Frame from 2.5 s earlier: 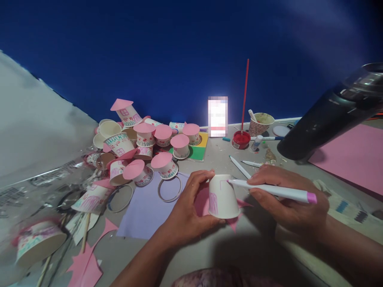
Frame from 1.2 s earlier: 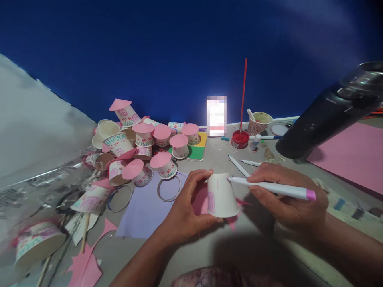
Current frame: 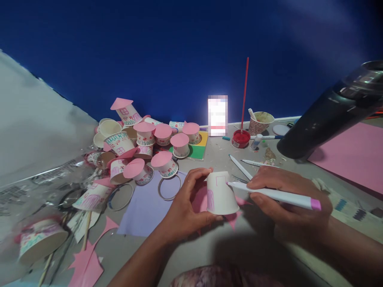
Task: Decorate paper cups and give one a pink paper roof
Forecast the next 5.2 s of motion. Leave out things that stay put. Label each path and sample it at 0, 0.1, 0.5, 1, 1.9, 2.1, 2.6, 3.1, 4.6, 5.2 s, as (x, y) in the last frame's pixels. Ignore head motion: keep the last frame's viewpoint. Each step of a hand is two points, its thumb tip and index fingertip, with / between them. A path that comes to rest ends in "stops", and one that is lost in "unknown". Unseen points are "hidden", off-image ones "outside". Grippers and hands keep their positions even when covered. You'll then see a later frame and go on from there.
white marker with pink end: (274, 195) (274, 195) (275, 198) (269, 204) (282, 192) (281, 191) (283, 197) (285, 193) (276, 203) (285, 197)
left hand: (224, 222)/(212, 174) (224, 222)/(211, 173) (225, 219)/(213, 174) (229, 219)/(218, 176) (227, 224)/(214, 175) (227, 226)/(214, 174) (227, 225)/(213, 174) (227, 226)/(215, 175) (235, 225)/(222, 179) (231, 225)/(218, 177)
right hand: (253, 189)/(251, 193) (252, 191)/(250, 193) (252, 194)/(248, 197) (249, 198)/(243, 202) (259, 187)/(255, 191) (257, 187)/(255, 191) (259, 191)/(255, 198) (259, 189)/(256, 192) (253, 194)/(249, 202) (258, 187)/(257, 198)

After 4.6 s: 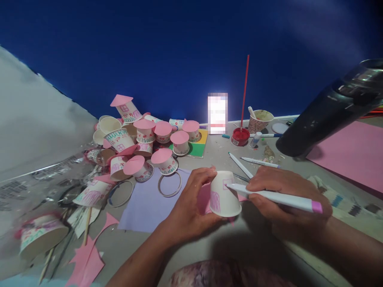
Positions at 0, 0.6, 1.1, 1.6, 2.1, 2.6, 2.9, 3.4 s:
white paper cup with pink drawings: (225, 194) (224, 193) (226, 196) (225, 194) (224, 193) (222, 191) (223, 175) (213, 168)
white marker with pink end: (275, 197) (283, 190) (280, 193) (279, 196) (283, 195) (242, 174) (250, 164) (243, 170)
left hand: (234, 220)/(222, 175) (230, 220)/(217, 173) (234, 224)/(220, 176) (233, 220)/(219, 175) (232, 219)/(218, 173) (228, 213)/(216, 171) (215, 194)/(197, 163) (203, 178)/(209, 180)
right hand: (252, 188)/(248, 196) (257, 181)/(256, 192) (255, 186)/(252, 192) (254, 190)/(254, 203) (257, 190)/(252, 199) (231, 214)/(225, 164) (229, 193)/(235, 157) (220, 198)/(229, 164)

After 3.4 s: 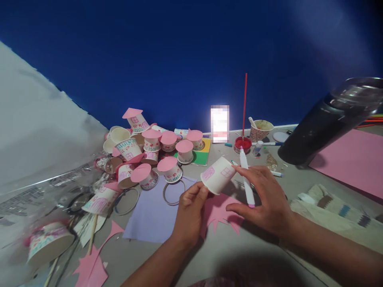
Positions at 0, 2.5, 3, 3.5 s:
white paper cup with pink drawings: (218, 175) (217, 186) stops
white marker with pink end: (247, 177) (268, 201) (270, 206) (271, 201)
left hand: (208, 185)/(214, 187) (218, 204)/(208, 173) stops
right hand: (226, 204)/(233, 171) (249, 203)/(245, 201) (253, 210)/(245, 209) (250, 203)/(246, 202)

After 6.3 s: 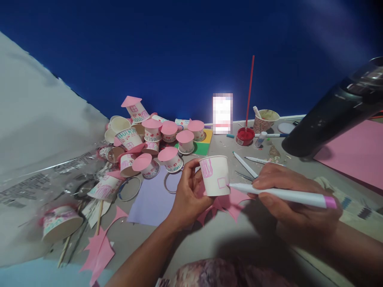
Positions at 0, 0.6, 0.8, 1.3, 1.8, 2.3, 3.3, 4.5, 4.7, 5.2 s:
white marker with pink end: (282, 194) (281, 194) (281, 194) (280, 194) (280, 196) (278, 164) (244, 166) (274, 180) (265, 186) (264, 191)
left hand: (222, 194)/(203, 164) (221, 194)/(205, 165) (221, 194)/(205, 165) (220, 196)/(208, 166) (220, 196)/(206, 166) (218, 199)/(214, 165) (218, 208)/(210, 158) (205, 191)/(206, 158) (210, 191)/(207, 158) (216, 196)/(211, 161)

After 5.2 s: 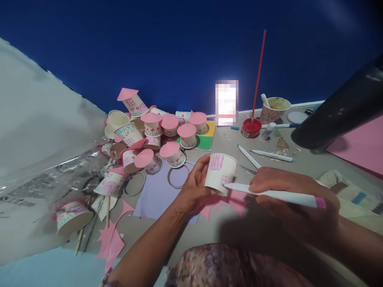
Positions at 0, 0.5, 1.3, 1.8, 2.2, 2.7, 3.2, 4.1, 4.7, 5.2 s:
white paper cup with pink drawings: (220, 173) (221, 174) (219, 173) (220, 174) (219, 173) (221, 174) (226, 180) (224, 178) (216, 185) (228, 188)
white marker with pink end: (276, 194) (277, 196) (284, 193) (284, 190) (282, 197) (283, 199) (281, 200) (289, 194) (279, 164) (251, 169)
left hand: (222, 195)/(215, 157) (222, 197)/(216, 158) (217, 195)/(215, 157) (218, 197)/(215, 158) (218, 196)/(215, 157) (220, 198)/(217, 158) (223, 202)/(223, 163) (218, 201)/(223, 162) (204, 167)/(234, 180) (203, 168)/(230, 170)
right hand: (256, 197)/(251, 199) (257, 198)/(253, 200) (261, 195)/(261, 195) (261, 191)/(261, 191) (261, 199)/(258, 199) (260, 201)/(256, 201) (261, 201)/(256, 204) (265, 195)/(264, 195) (261, 175)/(255, 157) (240, 216)/(235, 166)

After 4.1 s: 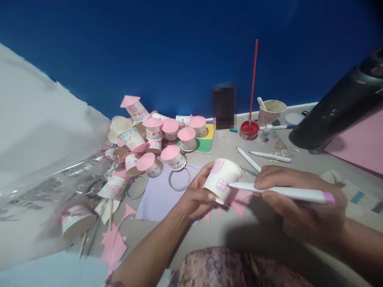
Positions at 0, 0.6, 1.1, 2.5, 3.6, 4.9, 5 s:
white paper cup with pink drawings: (222, 179) (215, 186) (227, 188) (226, 181) (226, 181) (230, 184) (230, 184)
white marker with pink end: (281, 191) (273, 163) (247, 169) (268, 187) (275, 183) (269, 189) (269, 189)
left hand: (217, 201)/(222, 164) (203, 169)/(233, 181) (202, 169)/(228, 171) (224, 198)/(221, 165) (223, 198)/(219, 165) (223, 200)/(222, 167) (223, 201)/(223, 167)
right hand: (260, 193)/(258, 194) (257, 175)/(251, 158) (238, 216)/(232, 167) (254, 188)/(244, 185) (260, 184)/(250, 180) (256, 190)/(246, 187) (255, 190)/(246, 188)

